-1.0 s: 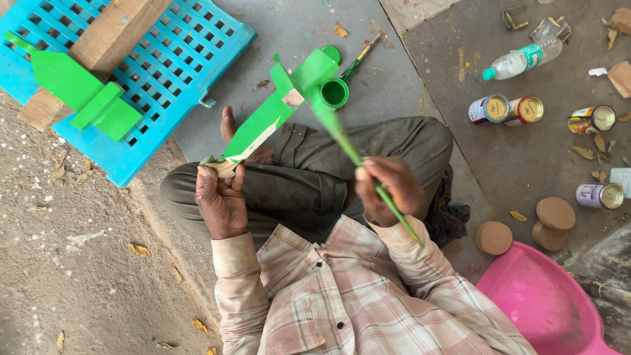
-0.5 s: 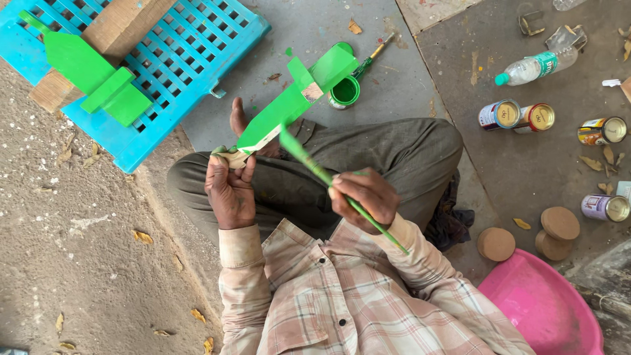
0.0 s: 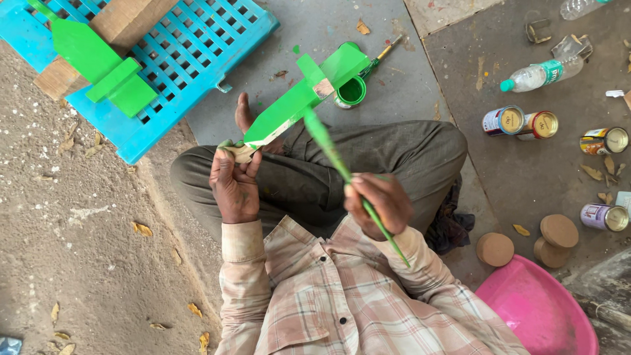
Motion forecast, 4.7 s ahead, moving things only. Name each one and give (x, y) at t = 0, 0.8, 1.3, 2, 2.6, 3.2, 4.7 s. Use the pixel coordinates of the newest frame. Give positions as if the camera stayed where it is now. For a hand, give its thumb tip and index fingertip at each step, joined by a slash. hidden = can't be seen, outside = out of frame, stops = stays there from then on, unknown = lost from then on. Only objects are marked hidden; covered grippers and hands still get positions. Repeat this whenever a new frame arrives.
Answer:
partly green wooden toy piece: (294, 104) (302, 103) (304, 102) (305, 102) (307, 102) (307, 97) (282, 92)
long green paintbrush: (352, 183) (341, 193) (356, 186) (352, 192) (347, 193) (350, 186) (404, 126)
left hand: (223, 155)/(229, 145) (231, 149)/(237, 142) (232, 150)/(239, 139) (232, 150)/(240, 141) (232, 148)/(239, 140) (238, 141)/(247, 137) (216, 152)/(222, 143)
right hand: (348, 190)/(355, 184) (332, 190)/(339, 183) (351, 186)/(359, 180) (347, 192)/(356, 184) (342, 195)/(349, 186) (346, 188)/(353, 181) (398, 121)/(400, 116)

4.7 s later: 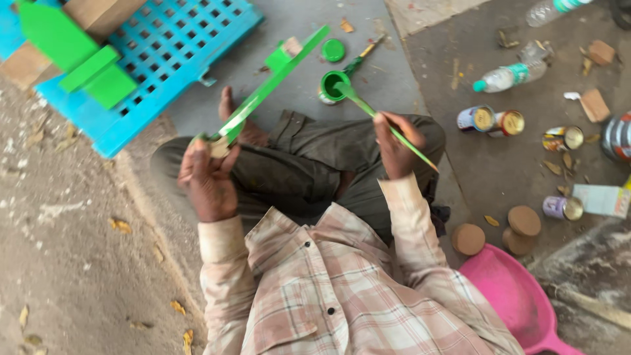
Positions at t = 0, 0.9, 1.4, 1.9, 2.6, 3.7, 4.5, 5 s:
partly green wooden toy piece: (266, 87) (251, 97) (251, 91) (274, 85) (284, 90) (285, 94) (283, 100) (282, 103)
long green paintbrush: (385, 123) (365, 105) (381, 112) (368, 150) (345, 160) (339, 167) (353, 164) (338, 179)
left hand: (198, 147)/(204, 138) (182, 151)/(190, 144) (187, 146)/(193, 141) (229, 128)/(234, 127) (243, 134)/(239, 127) (241, 135)/(239, 132) (232, 142)/(234, 142) (222, 144)/(223, 141)
right hand: (379, 118)/(381, 114) (352, 94)/(355, 92) (371, 99)/(375, 96) (376, 155)/(379, 148) (342, 160)/(347, 153) (339, 169)/(344, 164) (355, 164)/(357, 157) (335, 176)/(338, 169)

